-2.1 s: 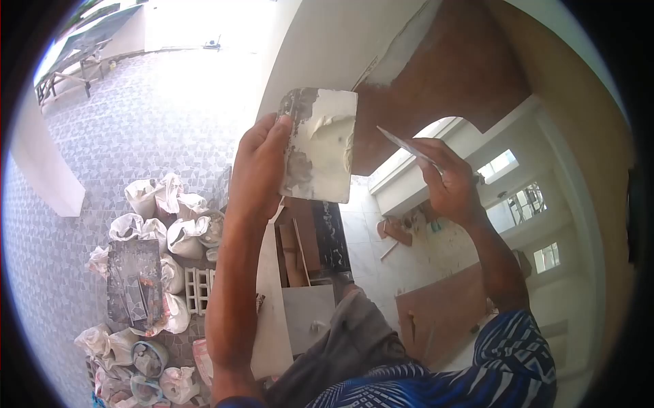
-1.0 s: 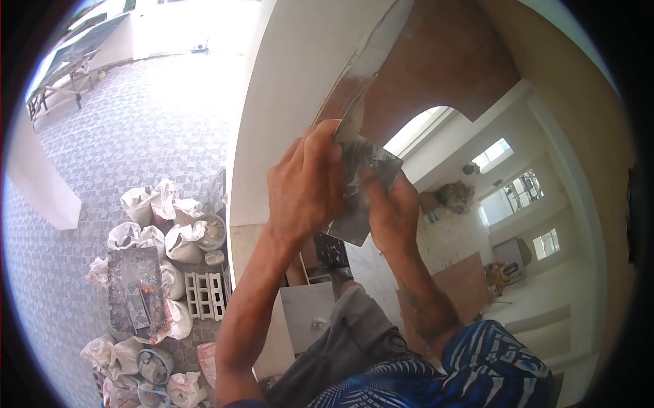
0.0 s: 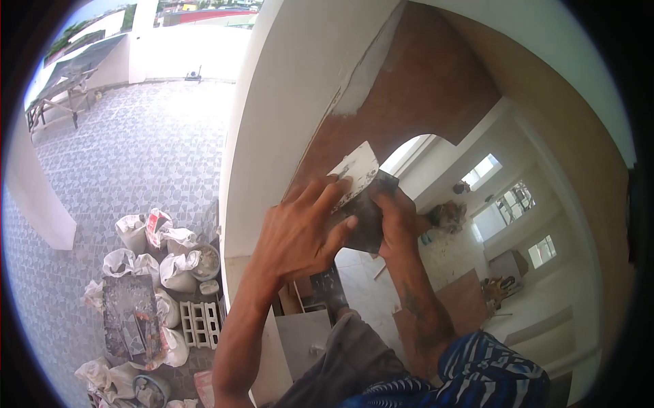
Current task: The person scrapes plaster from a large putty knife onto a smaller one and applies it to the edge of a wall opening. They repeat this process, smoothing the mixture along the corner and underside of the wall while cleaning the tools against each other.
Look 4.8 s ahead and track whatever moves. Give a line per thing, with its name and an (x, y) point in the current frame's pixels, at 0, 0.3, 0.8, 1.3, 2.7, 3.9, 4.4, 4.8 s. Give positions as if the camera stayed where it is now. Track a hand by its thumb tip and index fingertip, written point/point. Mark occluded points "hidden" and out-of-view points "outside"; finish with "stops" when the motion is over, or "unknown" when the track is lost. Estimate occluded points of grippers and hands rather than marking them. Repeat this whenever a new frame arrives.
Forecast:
large putty knife loaded with plaster: (355, 171) (354, 175) (364, 173) (355, 176) (301, 191) (264, 181) (247, 181) (241, 183)
smaller putty knife with black grip: (366, 212) (361, 216) (374, 212) (382, 210) (379, 189) (360, 95) (353, 109) (335, 148)
left hand: (340, 219)/(342, 183) (320, 246)/(346, 180) (316, 212)/(354, 182) (317, 208)/(346, 182) (284, 178)/(285, 164) (247, 172)/(249, 160) (227, 173)/(229, 163) (221, 175)/(223, 164)
right hand: (373, 186)/(366, 177) (380, 185)/(370, 175) (391, 178)/(375, 168) (391, 174)/(372, 168) (404, 202)/(382, 184) (389, 111)/(367, 88) (351, 125)/(342, 101) (325, 160)/(319, 142)

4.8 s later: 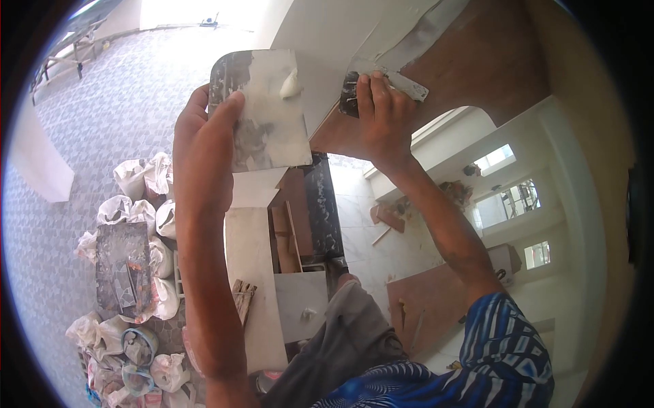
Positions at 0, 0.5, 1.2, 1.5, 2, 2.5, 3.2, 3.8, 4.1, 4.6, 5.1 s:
large putty knife loaded with plaster: (263, 108) (261, 107) (293, 120) (279, 113) (256, 111) (248, 111) (273, 114) (302, 123) (294, 113) (303, 124) (290, 124)
smaller putty knife with black grip: (380, 90) (375, 119) (349, 133) (387, 117) (381, 79) (360, 112) (389, 128) (363, 145) (404, 129) (356, 147) (383, 152)
left hand: (237, 94)/(240, 84) (239, 91)/(242, 81) (282, 103)/(279, 90) (262, 95)/(263, 87) (234, 93)/(233, 85) (225, 93)/(223, 84) (251, 97)/(247, 87) (278, 105)/(283, 97) (275, 93)/(274, 81) (285, 110)/(285, 95) (277, 110)/(270, 99)
right hand: (365, 102)/(363, 79) (390, 140)/(377, 115) (395, 141)/(359, 124) (418, 127)/(394, 112) (404, 96)/(386, 64) (355, 127)/(347, 103) (398, 142)/(388, 139) (382, 178)/(360, 145) (425, 150)/(408, 126) (401, 150)/(363, 134) (405, 155)/(388, 146)

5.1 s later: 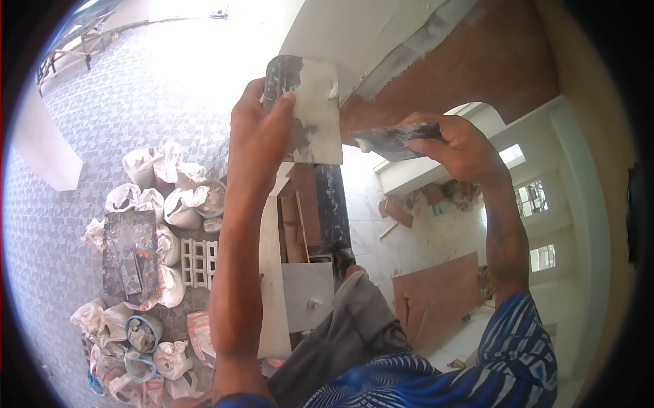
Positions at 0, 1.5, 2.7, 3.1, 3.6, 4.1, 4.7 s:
large putty knife loaded with plaster: (306, 109) (248, 100) (236, 119) (270, 122) (263, 129) (199, 224) (220, 272)
smaller putty knife with black grip: (394, 140) (363, 93) (313, 167) (377, 131) (324, 163) (323, 252) (325, 295)
left hand: (294, 95)/(286, 85) (219, 81)/(217, 67) (209, 104)/(212, 90) (251, 106)/(234, 99) (238, 117)/(243, 113) (190, 195)/(195, 185) (199, 265)/(195, 260)
right hand: (416, 142)/(400, 134) (378, 108)/(368, 79) (327, 179)/(322, 162) (380, 157)/(372, 141) (344, 187)/(322, 158) (326, 252)/(323, 247) (327, 296)/(324, 295)

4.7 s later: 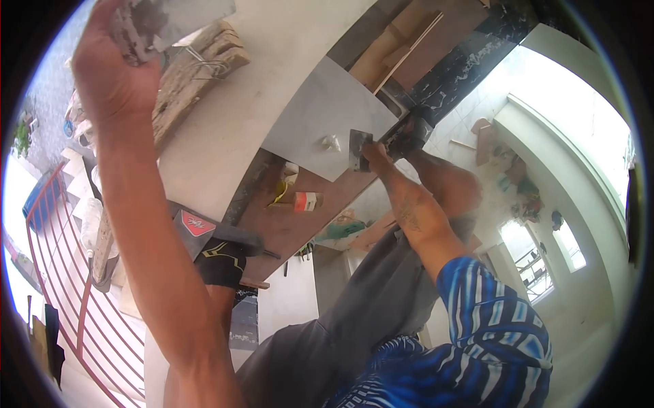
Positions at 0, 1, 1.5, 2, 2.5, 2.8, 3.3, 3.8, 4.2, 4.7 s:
large putty knife loaded with plaster: (169, 20) outside outside hidden hidden hidden hidden hidden hidden hidden
smaller putty knife with black grip: (360, 150) (319, 146) (319, 139) (318, 128) (407, 60) hidden hidden hidden hidden hidden
right hand: (360, 153)/(359, 149) (322, 145)/(327, 145) (313, 134)/(318, 134) (308, 137)/(319, 128) (431, 76)/(429, 54) unknown

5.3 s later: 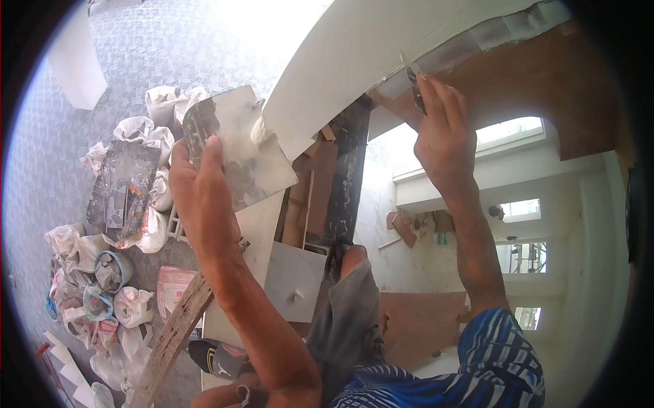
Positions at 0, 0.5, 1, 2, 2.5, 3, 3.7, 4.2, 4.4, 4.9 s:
large putty knife loaded with plaster: (239, 146) (245, 147) (235, 152) (270, 151) (264, 155) (254, 155) (257, 155) (249, 157) stops
smaller putty knife with black grip: (413, 86) (398, 96) (361, 119) (351, 173) (381, 97) (378, 113) (407, 76) (371, 116) (359, 121) (370, 118)
left hand: (213, 138)/(217, 131) (217, 137)/(215, 131) (208, 142)/(206, 134) (242, 138)/(215, 136) (239, 144)/(215, 142) (230, 142)/(221, 138) (230, 145)/(213, 140) (224, 147)/(218, 140) (225, 148)/(219, 141) (226, 152)/(223, 145)
right hand: (435, 110)/(421, 78) (385, 110)/(383, 83) (357, 138)/(349, 113) (389, 172)/(364, 163) (396, 119)/(387, 88) (366, 124)/(359, 101) (411, 99)/(415, 66) (361, 125)/(357, 103) (357, 140)/(351, 116) (363, 125)/(358, 104)

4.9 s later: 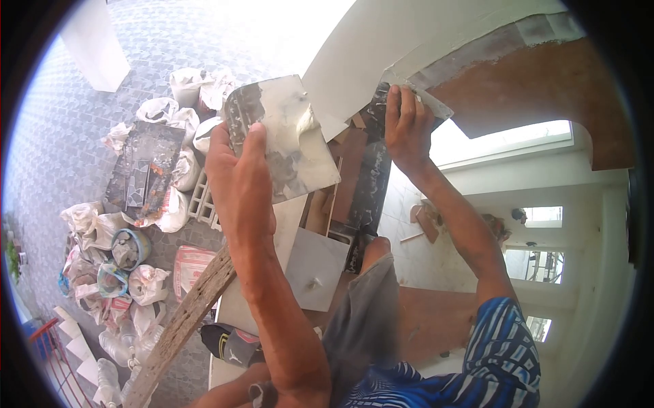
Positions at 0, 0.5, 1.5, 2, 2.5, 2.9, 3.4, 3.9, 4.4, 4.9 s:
large putty knife loaded with plaster: (283, 137) (286, 136) (279, 116) (255, 122) (201, 170) (176, 196) (373, 83) (359, 47) (344, 36) (357, 53)
smaller putty knife with black grip: (409, 104) (398, 132) (380, 170) (383, 198) (366, 185) (350, 174) (401, 182) (502, 141) hidden hidden
left hand: (256, 127)/(251, 120) (258, 126)/(239, 122) (248, 106)/(241, 100) (183, 91)/(182, 78) unknown
right hand: (401, 111)/(397, 88) (405, 156)/(401, 124) (400, 196)/(385, 170) (408, 203)/(393, 195) unknown

